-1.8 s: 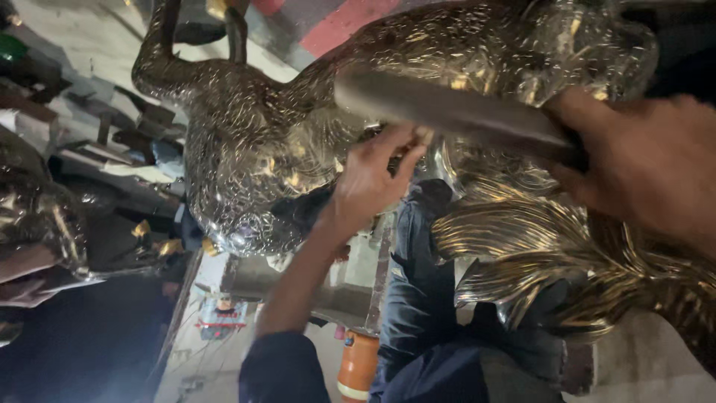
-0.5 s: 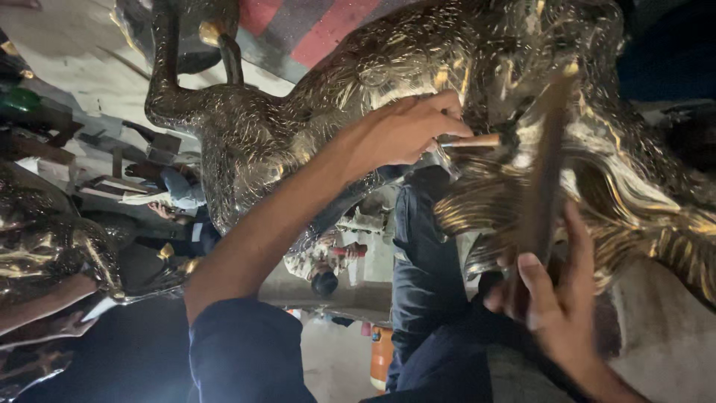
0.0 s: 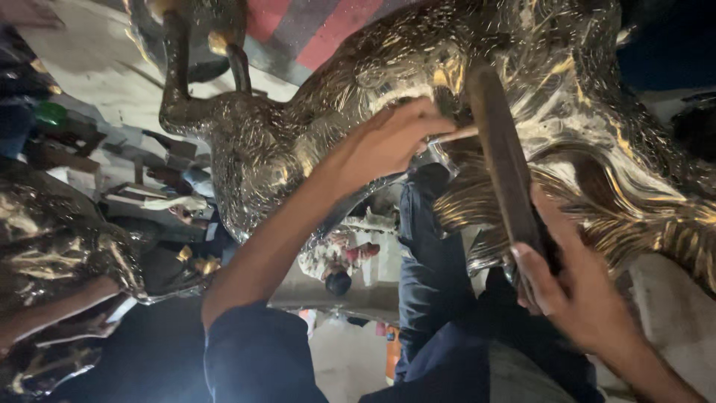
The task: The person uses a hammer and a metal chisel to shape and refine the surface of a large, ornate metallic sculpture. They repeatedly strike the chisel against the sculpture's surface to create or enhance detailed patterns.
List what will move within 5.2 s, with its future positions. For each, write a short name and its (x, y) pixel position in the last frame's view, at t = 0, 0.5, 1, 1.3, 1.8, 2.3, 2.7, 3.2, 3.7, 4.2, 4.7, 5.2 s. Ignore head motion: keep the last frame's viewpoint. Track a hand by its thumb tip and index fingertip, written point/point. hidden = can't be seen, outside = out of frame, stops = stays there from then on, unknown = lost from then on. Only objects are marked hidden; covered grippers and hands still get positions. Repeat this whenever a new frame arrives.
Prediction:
long dark flat striking bar: (511, 185) (534, 110) (488, 94) (440, 129) (460, 121) (515, 135) (550, 137) (510, 200) (572, 186) (630, 133) (514, 123) (473, 112)
small metal chisel: (450, 135) (439, 128) (417, 122) (407, 142) (416, 137) (425, 132) (449, 137) (456, 148) (456, 144) (420, 119) (423, 129) (439, 134)
left hand: (419, 143)/(452, 124) (419, 146)/(436, 121) (408, 146)/(409, 126) (412, 149)/(410, 129) (420, 152)/(430, 127) (420, 146)/(423, 129) (426, 147)/(446, 127) (425, 149)/(458, 140) (423, 146)/(452, 138) (420, 145)/(421, 121) (418, 147)/(419, 127) (428, 148)/(435, 125)
right hand: (523, 244)/(554, 182) (552, 214)/(591, 152) (509, 183)/(515, 125) (503, 203)/(503, 138) (507, 200)/(516, 144) (526, 215)/(543, 160) (527, 239)/(549, 190) (514, 282)/(547, 237) (527, 274)/(568, 230) (580, 212)/(596, 207) (532, 184)/(550, 148) (509, 183)/(530, 137)

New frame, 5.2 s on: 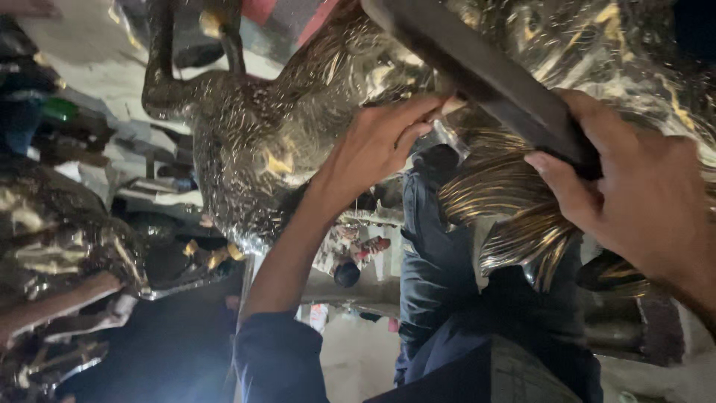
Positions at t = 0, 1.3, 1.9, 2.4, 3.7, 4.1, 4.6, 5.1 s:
long dark flat striking bar: (487, 78) (407, 121) (501, 111) (470, 108) (573, 36) (601, 6) (568, 20) (562, 13)
small metal chisel: (445, 107) hidden (422, 105) (442, 121) (420, 87) (444, 85) (439, 89) (428, 101)
left hand: (432, 125)/(441, 97) (407, 138)/(391, 123) (421, 127)/(420, 101) (433, 130)/(448, 111) (415, 113)/(414, 74) (426, 114)/(437, 76) (422, 115)/(430, 82) (415, 123)/(416, 94)
right hand: (532, 164)/(559, 106) (517, 194)/(513, 112) (542, 192)/(554, 108) (526, 191)/(557, 112) (577, 133)/(621, 74) (547, 75)/(578, 22) (535, 92)/(570, 42) (546, 88)/(591, 47)

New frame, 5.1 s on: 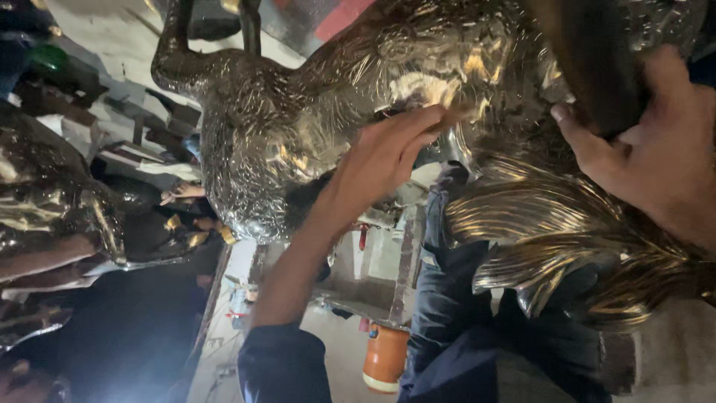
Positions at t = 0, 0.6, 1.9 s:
long dark flat striking bar: (591, 56) (467, 98) (478, 125)
left hand: (433, 136)/(439, 109) (434, 138)/(435, 118) (417, 146)/(408, 134)
right hand: (563, 124)/(611, 92) (560, 150)/(580, 111) (585, 136)/(576, 100)

